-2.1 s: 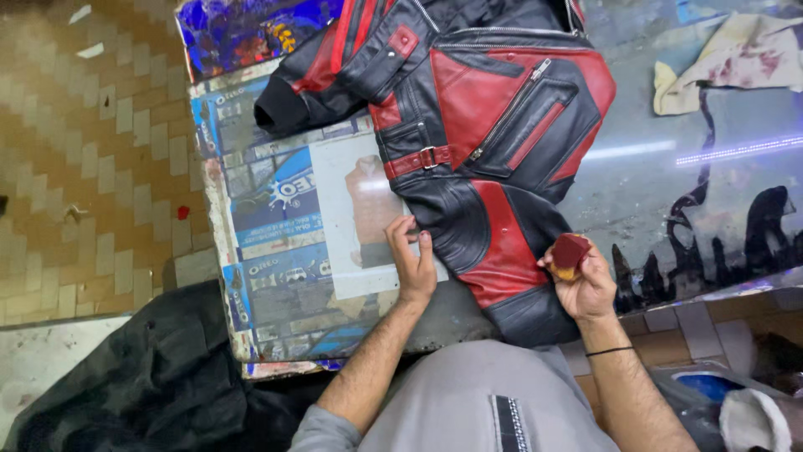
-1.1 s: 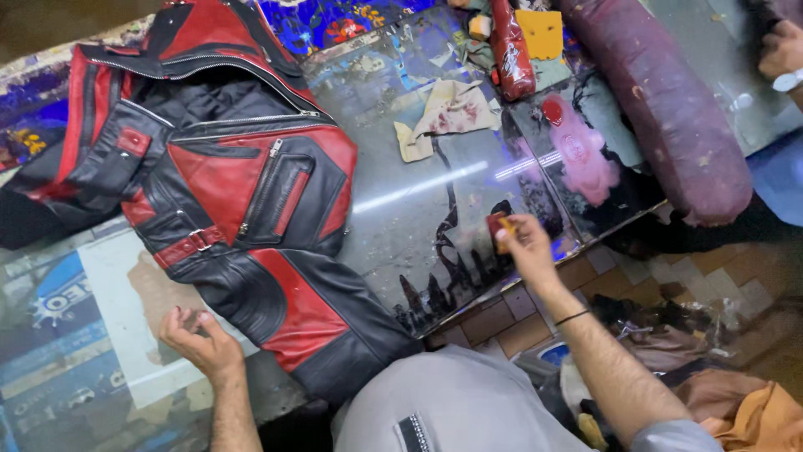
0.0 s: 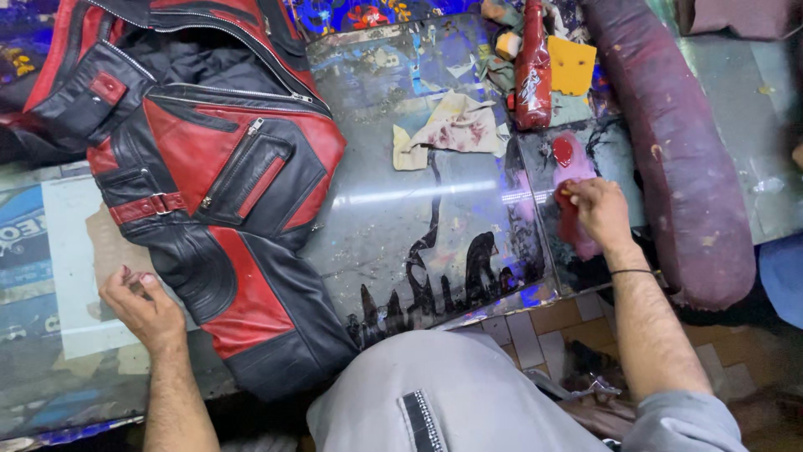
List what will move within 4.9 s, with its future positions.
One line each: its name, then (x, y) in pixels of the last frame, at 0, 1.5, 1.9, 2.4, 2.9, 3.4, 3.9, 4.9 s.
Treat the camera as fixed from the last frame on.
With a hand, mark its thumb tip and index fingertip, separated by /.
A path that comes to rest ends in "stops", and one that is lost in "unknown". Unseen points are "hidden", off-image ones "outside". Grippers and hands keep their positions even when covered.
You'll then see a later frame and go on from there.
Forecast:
red and black leather jacket: (194, 144) (194, 144) (194, 144) (194, 144) (194, 144) (184, 192) (191, 252) (220, 211)
stained cream rag: (448, 128) (429, 142) (431, 138) (435, 125) (429, 129) (431, 128) (483, 131) (483, 131)
left hand: (146, 277)/(126, 271) (122, 293)/(97, 285) (115, 290)/(92, 281) (105, 281)/(88, 272) (204, 381)/(185, 372) (225, 409)/(227, 417) outside outside
right hand: (587, 197)/(580, 191) (450, 126)/(467, 141) (461, 136)/(463, 137) (463, 136)/(451, 121) (458, 134)/(462, 125) (449, 140)/(460, 123) (431, 141)/(437, 117) (127, 48)/outside

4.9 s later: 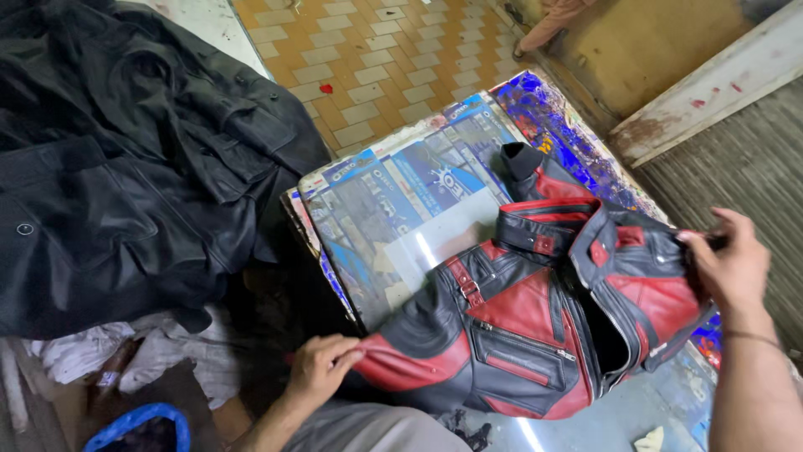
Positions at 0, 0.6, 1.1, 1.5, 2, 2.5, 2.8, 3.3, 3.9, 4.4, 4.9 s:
red and black leather jacket: (552, 308) (533, 254) (542, 211) (510, 245) (522, 235) (519, 256) (528, 251) (528, 262) (520, 263) (474, 239) (463, 236)
left hand: (359, 352)/(356, 342) (206, 48)/(201, 39) (360, 10)/outside (337, 193)/(338, 180) (364, 253)/(357, 200) (310, 164)/(294, 157) (369, 179)/(364, 157) outside/(568, 440) (544, 410)/(535, 395) (540, 375)/(529, 340) outside/(621, 445)
right hand: (685, 236)/(720, 222) (724, 371)/(766, 373) unknown

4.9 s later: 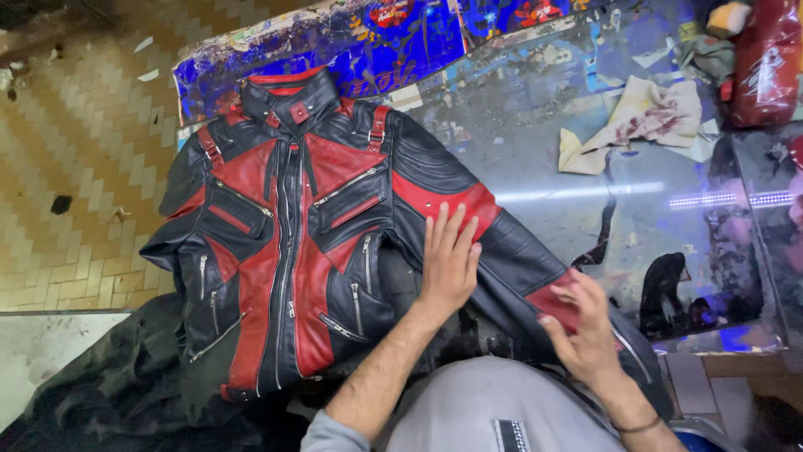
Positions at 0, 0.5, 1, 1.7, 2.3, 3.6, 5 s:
red and black leather jacket: (299, 232) (265, 243) stops
red-stained yellow sponge: (798, 151) (798, 151) outside (620, 231) (459, 247) (339, 194) (352, 179)
left hand: (481, 249)/(470, 216) (510, 249)/(488, 201) (518, 251)/(499, 210) (490, 252)/(490, 235) (409, 197)/(415, 186) (431, 206)/(452, 198) (429, 205)/(453, 189)
right hand: (555, 321)/(582, 289) (622, 303)/(640, 284) outside unknown

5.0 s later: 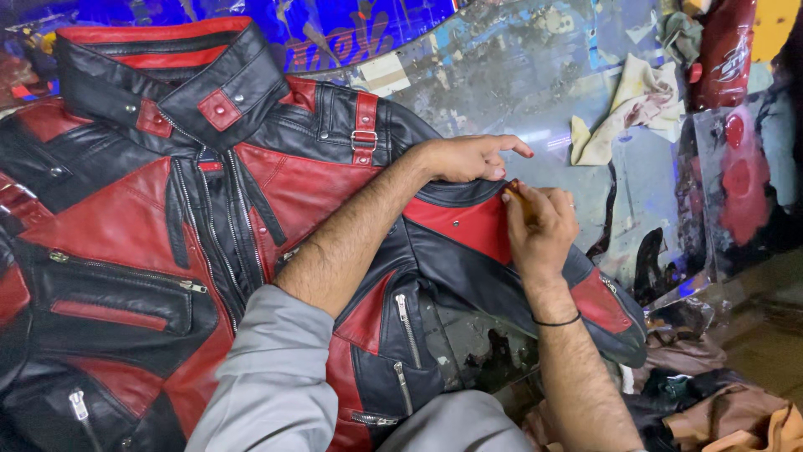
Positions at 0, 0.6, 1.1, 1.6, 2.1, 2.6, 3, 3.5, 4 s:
red-stained yellow sponge: (521, 201) (518, 202) (544, 206) (553, 172) (575, 233) (555, 309) (544, 310) (540, 302) (527, 244)
left hand: (502, 182)/(530, 159) (501, 179)/(527, 156) (501, 177)/(522, 156) (500, 174)/(521, 147) (501, 177)/(523, 156) (471, 202)/(474, 186) (463, 216)/(470, 180) (488, 195)/(492, 169) (510, 183)/(513, 168)
right hand: (511, 199)/(521, 190) (511, 197)/(526, 189) (538, 209)/(560, 191) (535, 179)/(561, 169) (571, 236)/(592, 219) (577, 330)/(564, 290) (566, 325)/(549, 288) (555, 309)/(550, 280) (518, 245)/(537, 231)

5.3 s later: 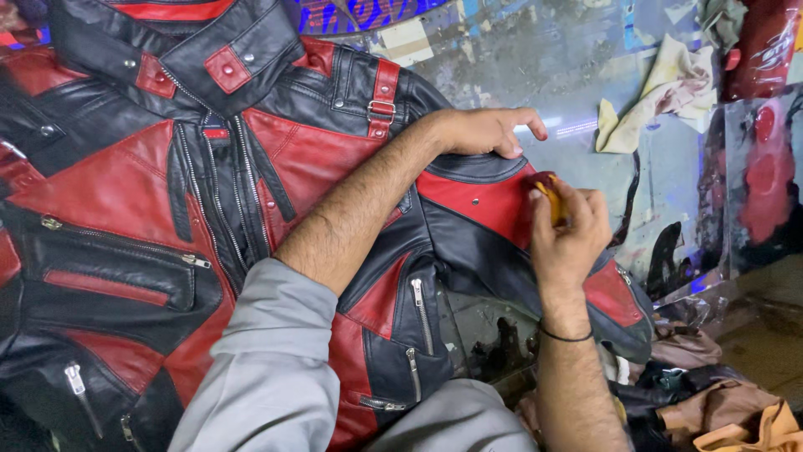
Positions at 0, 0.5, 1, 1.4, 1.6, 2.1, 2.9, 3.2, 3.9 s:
red-stained yellow sponge: (547, 197) (510, 204) (550, 181) (630, 210) (644, 263) (793, 174) (783, 166) outside (730, 218)
left hand: (513, 158)/(544, 141) (513, 157)/(544, 137) (512, 158)/(541, 136) (503, 145)/(530, 124) (511, 141)/(530, 120) (565, 295)/(566, 261) (556, 303)/(555, 277) (560, 305)/(560, 281) (519, 173)/(531, 151)
right hand: (542, 194)/(559, 185) (528, 211)/(520, 195) (540, 196)/(538, 188) (618, 214)/(641, 205) (652, 264)/(677, 243) (792, 175)/outside (776, 171)/(786, 162) (788, 172)/(797, 165) (736, 238)/(742, 227)

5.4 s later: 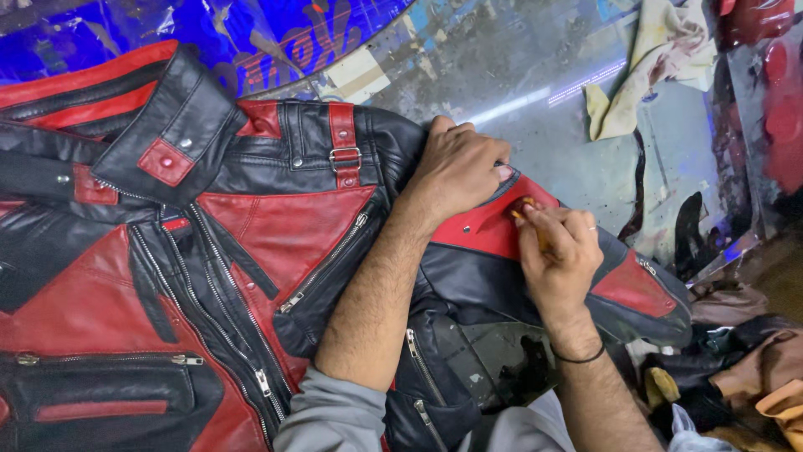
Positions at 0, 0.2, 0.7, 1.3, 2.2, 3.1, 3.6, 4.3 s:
red-stained yellow sponge: (527, 213) (516, 214) (479, 228) (490, 222) (506, 227) (488, 240) (527, 227) (506, 229)
left hand: (507, 171)/(497, 170) (509, 172)/(499, 169) (511, 172)/(500, 168) (509, 171)/(499, 169) (506, 171)/(505, 152) (507, 172)/(518, 135) stops
right hand: (514, 224)/(518, 216) (511, 226)/(514, 217) (496, 236)/(497, 227) (504, 230)/(504, 220) (506, 233)/(517, 226) (504, 251)/(504, 243) (529, 237)/(522, 234) (514, 242)/(506, 241)

